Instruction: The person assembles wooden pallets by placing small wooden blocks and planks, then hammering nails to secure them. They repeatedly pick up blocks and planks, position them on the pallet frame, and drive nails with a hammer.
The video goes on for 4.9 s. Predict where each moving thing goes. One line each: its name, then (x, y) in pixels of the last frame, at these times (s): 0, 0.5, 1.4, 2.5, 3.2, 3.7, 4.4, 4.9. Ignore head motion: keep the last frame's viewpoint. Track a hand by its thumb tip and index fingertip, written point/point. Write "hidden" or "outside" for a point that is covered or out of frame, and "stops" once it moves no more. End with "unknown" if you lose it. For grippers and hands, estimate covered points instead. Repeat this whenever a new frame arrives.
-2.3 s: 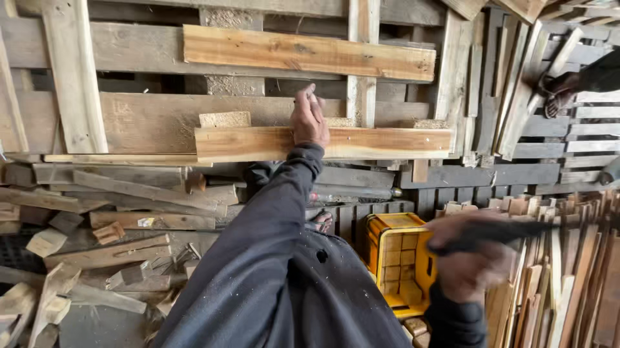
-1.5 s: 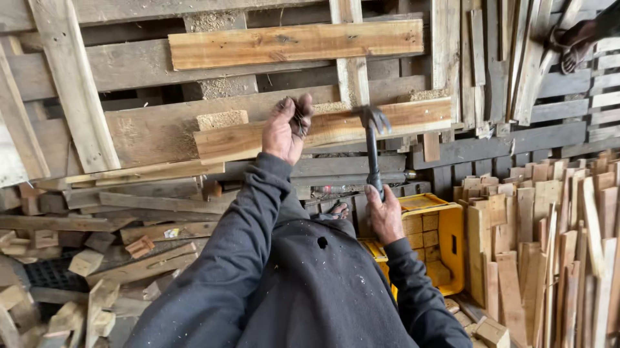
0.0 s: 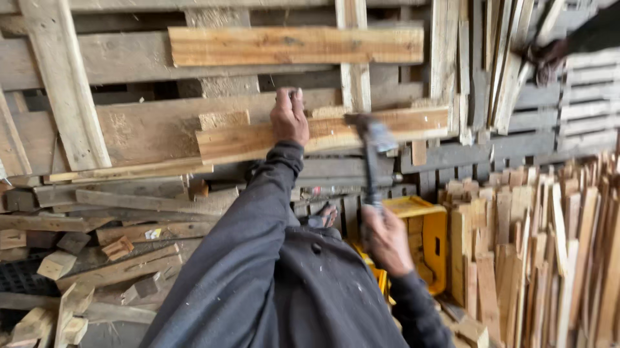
claw hammer with black grip: (371, 169) (379, 162) (407, 199) (360, 155) (336, 72) (336, 77) stops
wooden plank with blocks attached: (325, 134) (324, 132) (322, 133) (327, 121) (327, 121) (328, 126) (329, 119) (332, 123)
handful of nails: (294, 96) (289, 93) (281, 88) (188, 156) (200, 136) (194, 151) hidden hidden
left hand: (299, 85)/(296, 92) (292, 80)/(291, 85) (294, 84)/(292, 88) (165, 140)/(171, 141) (207, 124)/(205, 125) (213, 138)/(208, 136) (213, 128)/(210, 131) (212, 136)/(203, 132)
right hand: (373, 208)/(372, 216) (378, 206)/(377, 207) (399, 206)/(396, 206) (368, 187)/(374, 194) (348, 117)/(360, 98) (239, 113)/(245, 107) (263, 172)/(265, 154) (225, 149)/(236, 108)

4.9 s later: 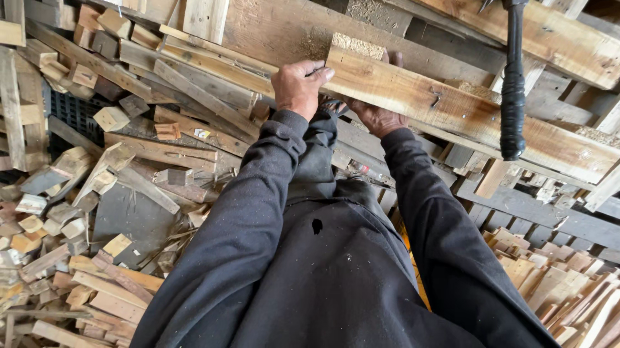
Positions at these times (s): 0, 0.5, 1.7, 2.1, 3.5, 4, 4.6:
claw hammer with black grip: (513, 68) (513, 68) (534, 41) (395, 141) (568, 141) (576, 76) (430, 120)
handful of nails: hidden hidden (332, 63) (347, 66) hidden hidden (317, 32)
left hand: (332, 70)/(323, 61) (331, 72)/(320, 59) (348, 60)/(348, 66) (366, 66)/(365, 59) (323, 11)/(324, 20) (314, 6)/(316, 13) (305, 16)/(310, 20)
right hand: (337, 91)/(372, 51) (334, 94)/(361, 51) (502, 118)/(507, 117) (386, 188)/(392, 186) (553, 145)/(528, 153) (533, 142)/(497, 147) (416, 166)/(415, 172)

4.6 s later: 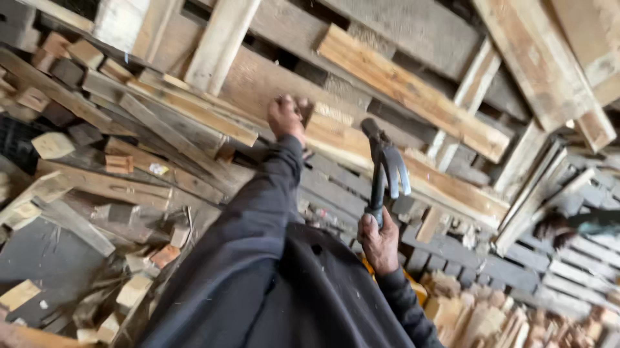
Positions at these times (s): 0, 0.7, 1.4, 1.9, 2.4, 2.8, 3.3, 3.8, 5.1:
claw hammer with black grip: (379, 179) (360, 186) (448, 166) (466, 170) (448, 154) (354, 184) (360, 193) (418, 20) hidden
wooden plank with blocks attached: (407, 172) (410, 176) (404, 171) (403, 172) (403, 168) (401, 170) (407, 179) (407, 185) (375, 329)
handful of nails: (295, 104) (306, 131) hidden hidden hidden hidden hidden hidden hidden
left hand: (288, 92)/(291, 95) (321, 131)/(320, 127) (319, 142)/(309, 98) (311, 154)/(320, 99) (315, 155)/(323, 98) (315, 158)/(321, 98) (292, 142)/(294, 106) (368, 158)/(360, 152) (363, 288)/(355, 276)
right hand: (369, 214)/(367, 219) (357, 216)/(356, 225) (412, 231)/(395, 216) (442, 210)/(426, 208) (427, 209)/(423, 205) (364, 211)/(371, 215) (364, 219)/(367, 223) (449, 50)/(453, 49) (357, 294)/(355, 283)

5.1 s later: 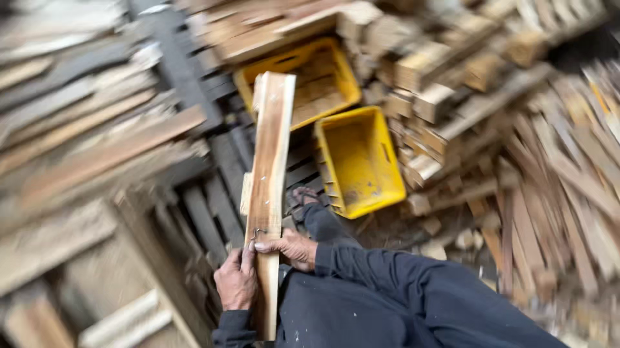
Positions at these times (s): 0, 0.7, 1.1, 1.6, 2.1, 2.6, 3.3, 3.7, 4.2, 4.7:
wooden plank with blocks attached: (268, 198) (464, 76) outside hidden hidden hidden hidden hidden hidden hidden
chipboard block: hidden hidden hidden hidden outside outside outside outside (135, 334) (141, 330)
left hand: (250, 246)/(249, 251) (367, 101)/(364, 106) (280, 131)/(287, 135) (202, 214)/(210, 208) (167, 317)/(176, 320) outside outside outside outside (173, 347)/outside
right hand: (260, 246)/(254, 239) (430, 104)/(420, 104) (443, 22)/(447, 27) (256, 260)/(250, 262) (167, 319)/(166, 316) outside outside outside (180, 291)/(123, 322) (170, 303)/(117, 335)

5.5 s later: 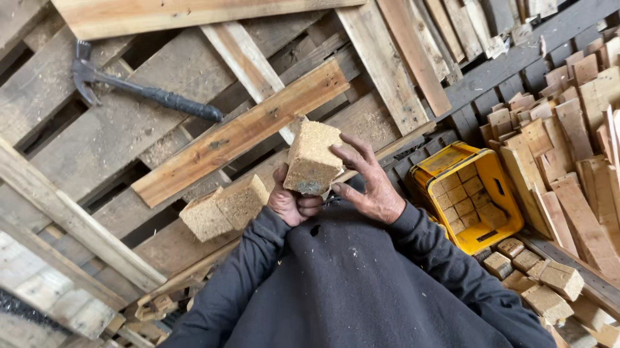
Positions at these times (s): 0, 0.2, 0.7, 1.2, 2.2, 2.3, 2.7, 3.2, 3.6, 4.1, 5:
chipboard block: (243, 201) (243, 201) (243, 201) (243, 201) (213, 233) (209, 232) (230, 227) (329, 183) (373, 150) (381, 152) (383, 146)
chipboard block: (314, 158) (315, 159) (315, 147) (317, 145) (286, 192) (281, 191) (292, 183) (291, 186) stops
left hand: (278, 164)/(320, 171) (279, 166)/(319, 173) (293, 163)/(300, 167) (300, 152)/(303, 159) (252, 225)/(222, 188) (246, 225)/(214, 191) (238, 217)/(231, 191) (309, 196)/(297, 138) (342, 156)/(315, 144) (357, 119)/(350, 116) (357, 141)/(351, 137)
right hand: (333, 189)/(332, 148) (336, 190)/(334, 149) (342, 197)/(341, 153) (342, 192)/(346, 151) (293, 204)/(307, 177) (278, 215)/(297, 178) (287, 211)/(294, 172) (329, 192)/(341, 162) (368, 172)/(382, 149) (376, 158)/(373, 147) (385, 158)/(393, 151)

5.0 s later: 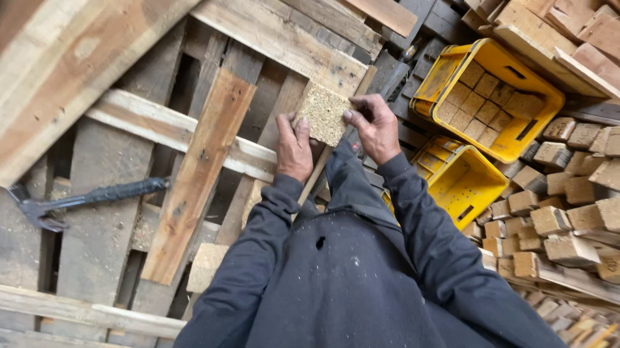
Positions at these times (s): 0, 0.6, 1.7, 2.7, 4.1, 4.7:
chipboard block: (207, 268) (207, 268) (225, 243) (237, 222) (214, 222) (227, 253)
chipboard block: (324, 114) (302, 115) stops
left hand: (304, 117)/(299, 115) (168, 234)/(169, 230) (202, 260)/(221, 260) (258, 258)/(247, 238) (203, 246)/(226, 240) (197, 249)/(202, 234)
right hand: (346, 117)/(351, 104) (277, 224)/(273, 216) (232, 215)/(234, 209) (261, 198)/(256, 200) (228, 205)/(210, 181) (286, 257)/(257, 243)

